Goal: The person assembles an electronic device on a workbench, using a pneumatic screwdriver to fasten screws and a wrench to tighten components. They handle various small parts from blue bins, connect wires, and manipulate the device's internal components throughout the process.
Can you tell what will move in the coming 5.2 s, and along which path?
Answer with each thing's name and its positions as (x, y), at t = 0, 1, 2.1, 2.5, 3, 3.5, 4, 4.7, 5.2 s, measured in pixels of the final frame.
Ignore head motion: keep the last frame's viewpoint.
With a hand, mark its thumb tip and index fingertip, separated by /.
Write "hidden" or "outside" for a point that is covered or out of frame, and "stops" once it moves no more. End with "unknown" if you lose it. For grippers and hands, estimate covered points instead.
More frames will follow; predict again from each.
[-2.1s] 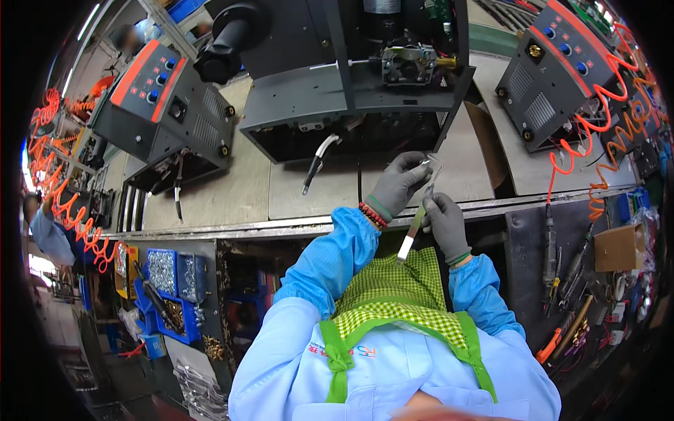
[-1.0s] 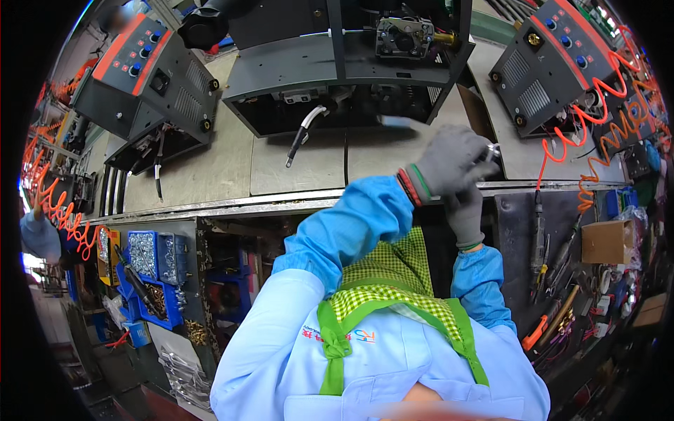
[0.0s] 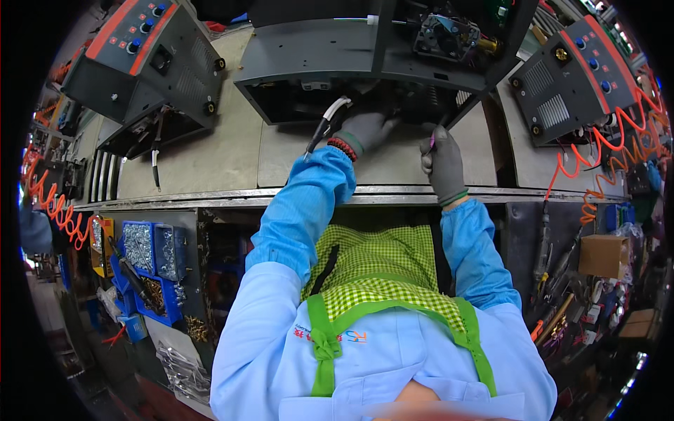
left hand: (396, 122)/(388, 113) (419, 156)/(408, 141) (443, 126)/(434, 119) (444, 123)/(435, 115) (441, 117)/(434, 103) (434, 135)/(420, 132) (446, 133)/(436, 127) (450, 126)/(443, 118) (444, 122)/(439, 117)
right hand: (440, 128)/(427, 136) (429, 122)/(426, 132) (454, 131)/(459, 127) (458, 134)/(463, 122) (430, 99)/(432, 101) (422, 110)/(429, 111) (422, 113)/(426, 108) (444, 142)/(463, 112) (441, 142)/(463, 113)

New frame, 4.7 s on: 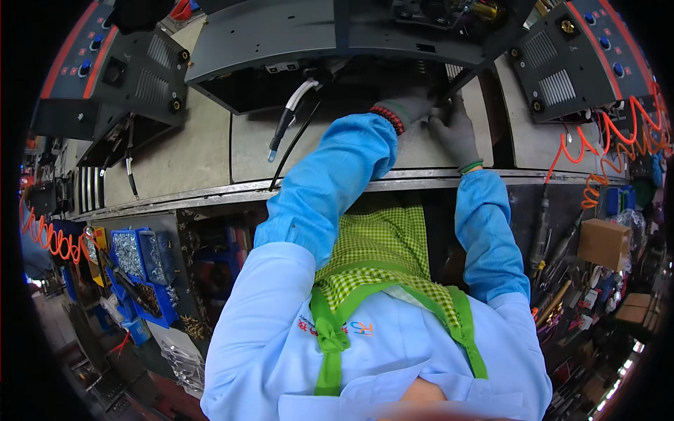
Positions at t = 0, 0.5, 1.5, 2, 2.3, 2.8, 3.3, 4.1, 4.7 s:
left hand: (440, 100)/(432, 91) (433, 95)/(428, 89) (434, 86)/(429, 77) (434, 83)/(424, 72) (437, 84)/(430, 74) (428, 90)/(426, 88) (436, 84)/(427, 76) (445, 101)/(437, 92) (188, 308)/(184, 310)
right hand: (433, 117)/(455, 84) (429, 118)/(455, 85) (429, 117)/(456, 85) (428, 116)/(456, 84) (429, 116)/(456, 84) (431, 116)/(456, 86) (433, 114)/(456, 85) (439, 110)/(456, 85) (458, 110)/(462, 88)

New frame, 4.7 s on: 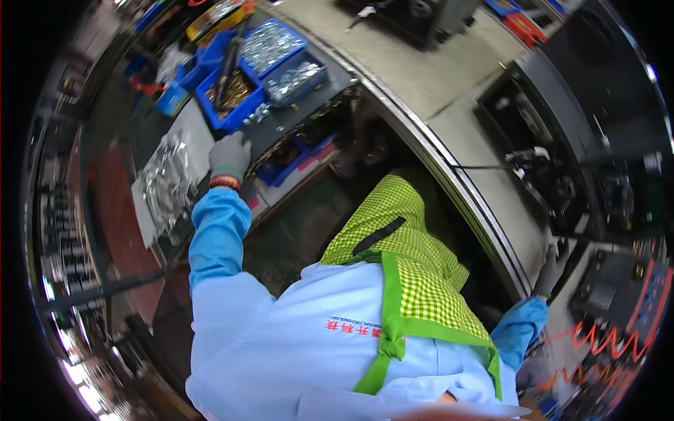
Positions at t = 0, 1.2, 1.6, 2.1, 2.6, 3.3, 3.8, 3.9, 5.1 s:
silver pneumatic screwdriver: hidden (538, 390) (565, 343) (526, 303) (504, 278) (504, 273) (509, 224) (511, 218) (500, 167)
brass screw: hidden hidden (544, 236) hidden hidden (524, 209) hidden hidden hidden
left hand: (245, 141)/(239, 139) (489, 228)/(497, 227) (550, 219)/(546, 238) (537, 223)/(530, 232) (520, 204)/(514, 215) (510, 158)/(507, 149) (516, 149)/(529, 145) (522, 151)/(529, 145) (506, 160)/(503, 159)
right hand: (553, 247)/(564, 239) (529, 382)/(537, 372) (527, 351)/(540, 346) (495, 315)/(489, 315) (480, 292)/(465, 289) (485, 288)/(466, 283) (493, 240)/(476, 238) (497, 234)/(479, 231) (496, 185)/(472, 177)

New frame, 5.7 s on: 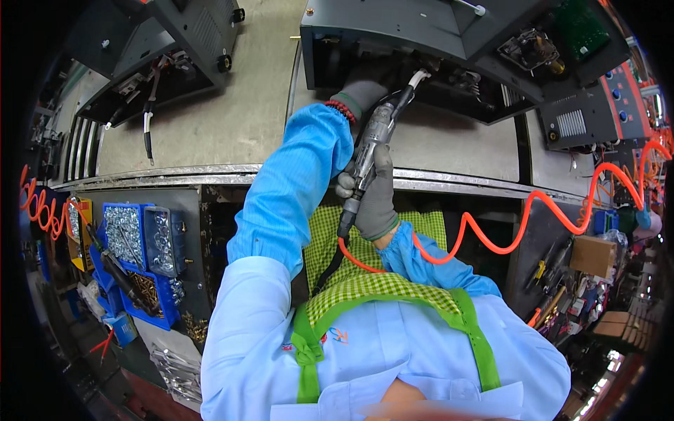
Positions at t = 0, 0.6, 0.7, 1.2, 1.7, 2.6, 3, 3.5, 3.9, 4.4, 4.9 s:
silver pneumatic screwdriver: (369, 151) (364, 149) (367, 151) (364, 146) (435, 160) (433, 152) (431, 157) (457, 200) (478, 204) (477, 223) (473, 245)
left hand: (383, 105)/(379, 104) (388, 103)/(385, 102) (389, 103)/(385, 102) (390, 103)/(392, 100) (396, 94)/(399, 81) (287, 219)/(282, 200) (171, 329)/(168, 325) (185, 317)/(179, 319) (175, 316)/(175, 318) (324, 222)/(322, 207) (487, 154)/(485, 171)
right hand: (385, 146)/(359, 158) (379, 138)/(354, 149) (377, 139)/(353, 150) (371, 131)/(343, 145) (452, 153)/(422, 163) (446, 145)/(419, 153) (443, 142)/(416, 151) (466, 205)/(448, 206) (484, 211)/(467, 212) (476, 249)/(463, 233) (465, 278)/(463, 259)

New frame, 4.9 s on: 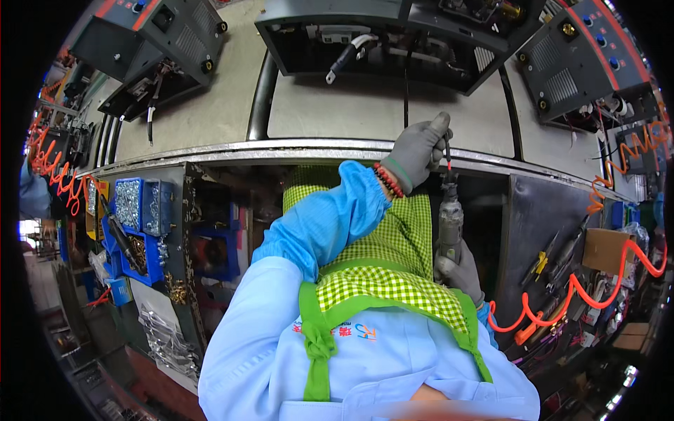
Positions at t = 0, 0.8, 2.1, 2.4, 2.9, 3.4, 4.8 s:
silver pneumatic screwdriver: (450, 226) (484, 222) (463, 169) (447, 150) (445, 141) (449, 135) hidden
left hand: (442, 114)/(448, 136) (458, 53)/(447, 55) (437, 84)/(437, 80) (419, 67)/(419, 61) (423, 61)/(421, 45) (429, 55)/(424, 50) (134, 242)/(117, 237)
right hand: (438, 264)/(440, 244) (488, 248)/(462, 235) (459, 188)/(438, 190) (431, 168)/(418, 173) (425, 157)/(413, 163) (433, 144)/(405, 154) (525, 200)/(526, 191)

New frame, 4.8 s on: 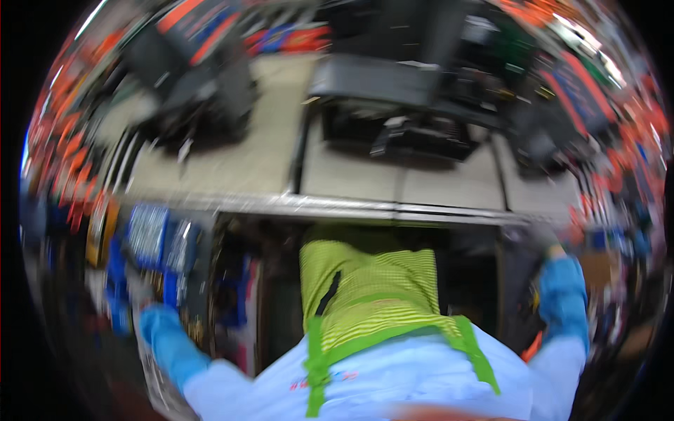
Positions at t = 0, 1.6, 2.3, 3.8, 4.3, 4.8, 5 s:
black and green pneumatic wrench: hidden (437, 187) (445, 192) (444, 186) (315, 210) hidden hidden
left hand: (141, 277)/(122, 268) (434, 172)/(440, 175) (448, 179)/(448, 183) (451, 174)/(450, 179) (312, 190)/(322, 198) (211, 162)/(207, 160) (198, 167)/(190, 157)
right hand: (515, 240)/(515, 233) (461, 199)/(468, 157) (460, 157)/(464, 147) (461, 155)/(465, 149) (464, 198)/(474, 191) (439, 346)/(447, 332) (455, 332)/(462, 322)

